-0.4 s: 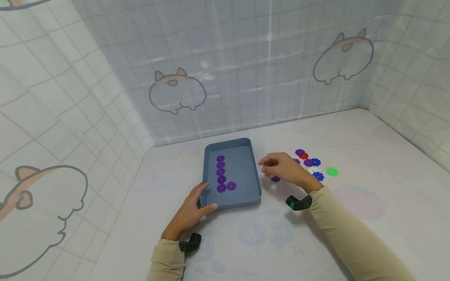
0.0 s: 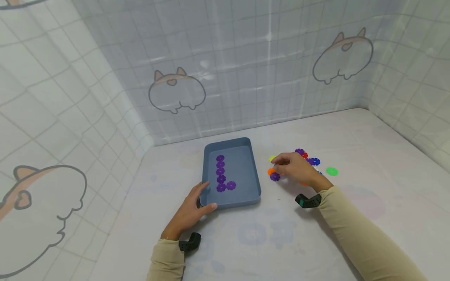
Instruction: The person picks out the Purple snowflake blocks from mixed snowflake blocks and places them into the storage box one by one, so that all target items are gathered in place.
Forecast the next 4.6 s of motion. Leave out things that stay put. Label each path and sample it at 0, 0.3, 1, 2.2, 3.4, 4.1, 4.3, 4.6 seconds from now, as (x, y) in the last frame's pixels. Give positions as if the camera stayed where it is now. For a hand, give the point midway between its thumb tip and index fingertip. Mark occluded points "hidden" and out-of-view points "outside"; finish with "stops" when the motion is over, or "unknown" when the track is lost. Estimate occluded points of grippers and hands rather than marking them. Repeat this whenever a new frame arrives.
purple snowflake block: (275, 177) (275, 177) (274, 176) (276, 171) (277, 164) (272, 165) (269, 165) (266, 166)
right hand: (268, 168) (270, 171) (269, 177) (271, 176) (270, 165) (266, 165) (264, 166) (259, 168)

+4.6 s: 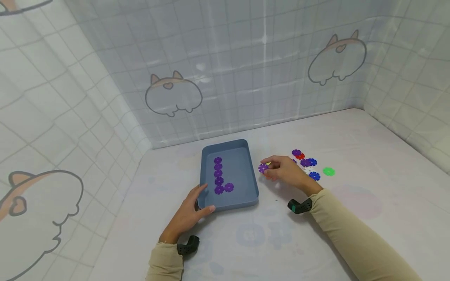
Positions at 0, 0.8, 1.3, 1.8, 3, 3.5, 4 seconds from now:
purple snowflake block: (263, 168) (257, 167) (250, 165) (244, 165) (232, 169) (228, 172) (228, 175)
right hand: (257, 170) (250, 168) (243, 165) (238, 165) (226, 170) (221, 172) (222, 176)

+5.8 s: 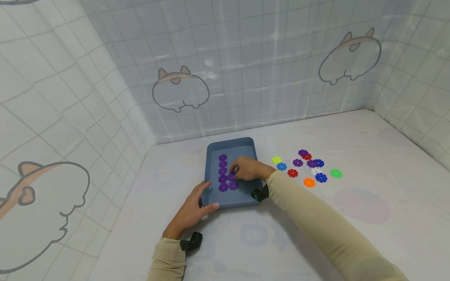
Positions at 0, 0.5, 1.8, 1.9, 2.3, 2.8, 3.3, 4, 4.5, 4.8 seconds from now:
right hand: (226, 176) (224, 172) (271, 159) (275, 158) (290, 155) (303, 154) (306, 157) (305, 161) (308, 156) (311, 154)

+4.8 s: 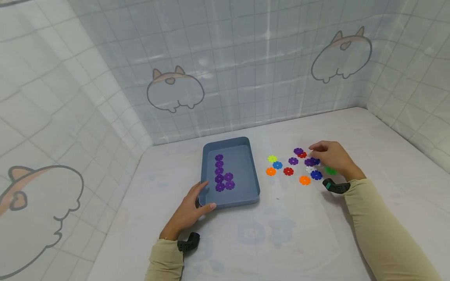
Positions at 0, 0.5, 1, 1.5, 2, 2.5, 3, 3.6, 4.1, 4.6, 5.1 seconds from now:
purple snowflake block: (309, 162) (309, 162) (310, 161) (311, 158) (311, 155) (302, 152) (297, 153) (287, 153) (275, 157) (269, 159) (258, 157)
right hand: (306, 152) (304, 160) (304, 162) (307, 155) (304, 152) (299, 150) (293, 152) (282, 154) (269, 158) (264, 159) (253, 157)

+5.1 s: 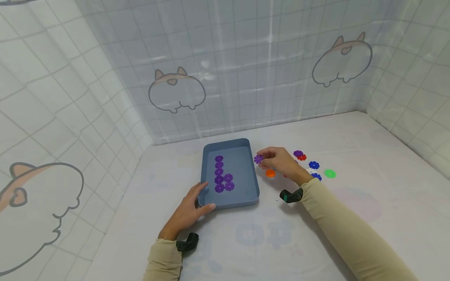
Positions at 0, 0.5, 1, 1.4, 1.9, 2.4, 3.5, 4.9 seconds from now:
purple snowflake block: (258, 159) (248, 157) (239, 158) (233, 160) (229, 164) (230, 167) (227, 168) (227, 170)
right hand: (253, 159) (243, 156) (233, 157) (228, 159) (224, 162) (223, 166) (222, 168) (229, 157)

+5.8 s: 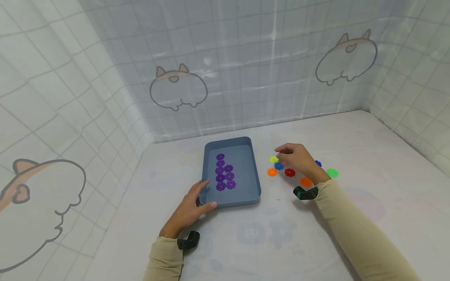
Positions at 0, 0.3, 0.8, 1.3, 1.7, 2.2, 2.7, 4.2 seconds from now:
right hand: (272, 154) (280, 154) (290, 154) (290, 159) (289, 161) (288, 162) (288, 162) (286, 154)

